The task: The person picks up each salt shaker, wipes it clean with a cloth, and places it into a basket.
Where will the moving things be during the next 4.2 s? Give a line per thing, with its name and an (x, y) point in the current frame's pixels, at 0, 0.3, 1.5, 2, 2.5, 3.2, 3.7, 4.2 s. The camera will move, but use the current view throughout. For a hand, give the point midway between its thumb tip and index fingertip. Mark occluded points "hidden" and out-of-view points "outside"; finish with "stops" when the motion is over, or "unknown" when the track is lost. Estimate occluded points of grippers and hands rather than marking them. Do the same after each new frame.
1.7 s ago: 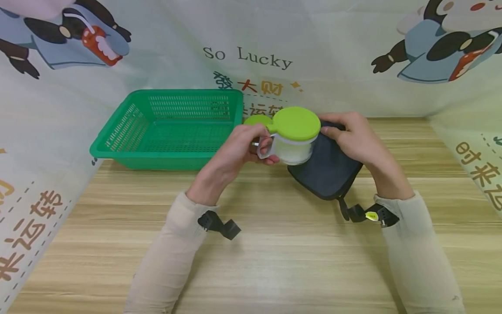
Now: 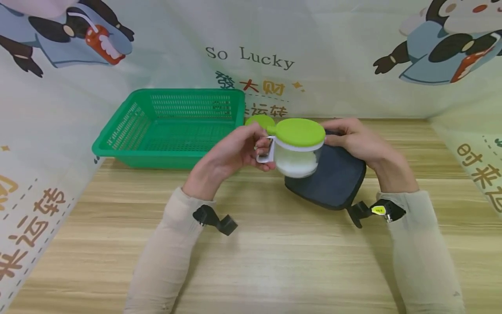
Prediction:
salt shaker with green lid: (298, 147) (308, 159) (310, 170) (313, 174) (307, 173) (311, 178) (310, 175) (311, 179)
dark gray and yellow cloth: (332, 177) (323, 194) (338, 192) (336, 197) (343, 187) (337, 197) (346, 186) (341, 193)
left hand: (255, 142) (261, 148) (264, 151) (268, 154) (263, 152) (268, 156) stops
right hand: (303, 137) (296, 146) (297, 146) (295, 151) (300, 147) (291, 151) (297, 147) (290, 151)

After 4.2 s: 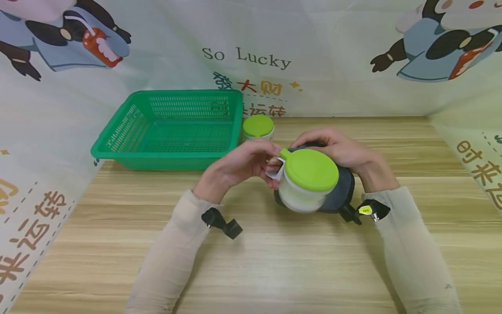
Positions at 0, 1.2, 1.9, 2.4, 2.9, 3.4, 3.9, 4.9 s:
salt shaker with green lid: (308, 179) (287, 127) (279, 118) (273, 114) (276, 115) (275, 114) (272, 118) (269, 113)
dark gray and yellow cloth: (339, 192) (317, 159) (302, 166) (290, 180) (293, 177) (291, 179) (296, 170) (291, 181)
left hand: (267, 158) (254, 130) (260, 130) (260, 130) (262, 130) (261, 130) (256, 126) (257, 126)
right hand: (287, 151) (301, 122) (292, 127) (273, 142) (275, 136) (270, 138) (284, 128) (266, 141)

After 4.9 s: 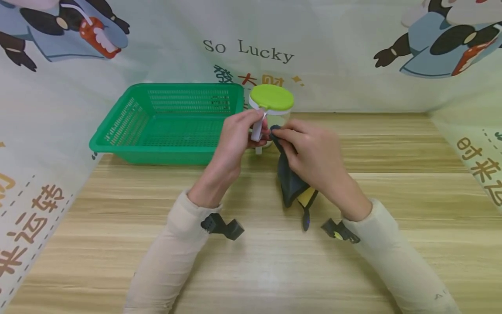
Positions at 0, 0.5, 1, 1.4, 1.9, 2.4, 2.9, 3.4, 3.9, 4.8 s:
salt shaker with green lid: (271, 108) (274, 109) (273, 110) (273, 111) (272, 110) (270, 108) (262, 103) (259, 104) (218, 104) (165, 116)
dark gray and yellow cloth: (293, 177) (290, 172) (296, 184) (294, 172) (299, 164) (314, 151) (316, 142) (315, 138) (320, 138) (321, 141)
left hand: (259, 121) (262, 124) (258, 122) (257, 121) (253, 120) (248, 118) (240, 114) (238, 113) (203, 110) (156, 106)
right hand: (268, 137) (272, 130) (275, 141) (280, 130) (289, 122) (312, 117) stops

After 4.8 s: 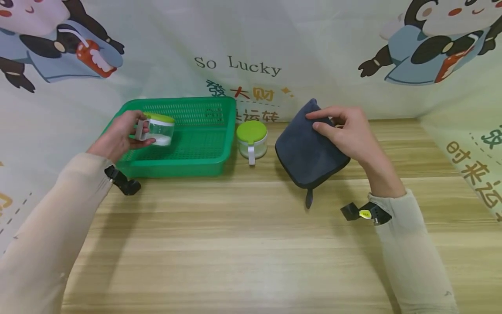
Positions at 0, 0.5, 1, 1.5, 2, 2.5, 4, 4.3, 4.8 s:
dark gray and yellow cloth: (311, 149) (311, 149) (311, 151) (311, 151) (312, 151) (312, 152) (310, 157) (310, 160) (307, 169)
left hand: (151, 119) (146, 123) (148, 137) (146, 139) (144, 125) (240, 149) (249, 155) (249, 155) (253, 145)
right hand: (300, 122) (301, 122) (301, 123) (300, 124) (300, 125) (300, 125) (298, 130) (297, 131) (287, 135)

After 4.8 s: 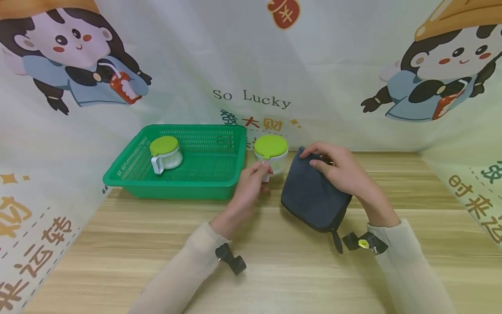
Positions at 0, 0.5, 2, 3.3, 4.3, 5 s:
salt shaker with green lid: (271, 155) (276, 148) (283, 151) stops
dark gray and yellow cloth: (315, 192) (315, 194) (306, 204) (311, 209) (305, 205) (310, 210)
right hand: (296, 159) (291, 157) (277, 169) (276, 174) (276, 170) (276, 175)

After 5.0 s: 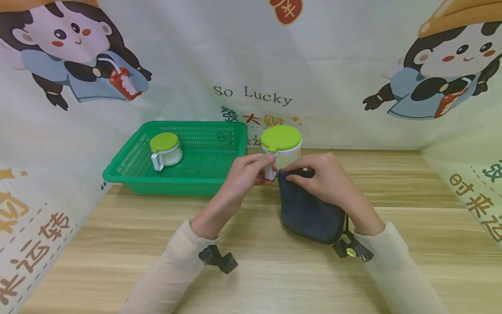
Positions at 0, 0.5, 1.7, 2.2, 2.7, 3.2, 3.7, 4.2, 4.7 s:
right hand: (277, 172) (276, 169) (284, 162) (280, 164) (279, 167) stops

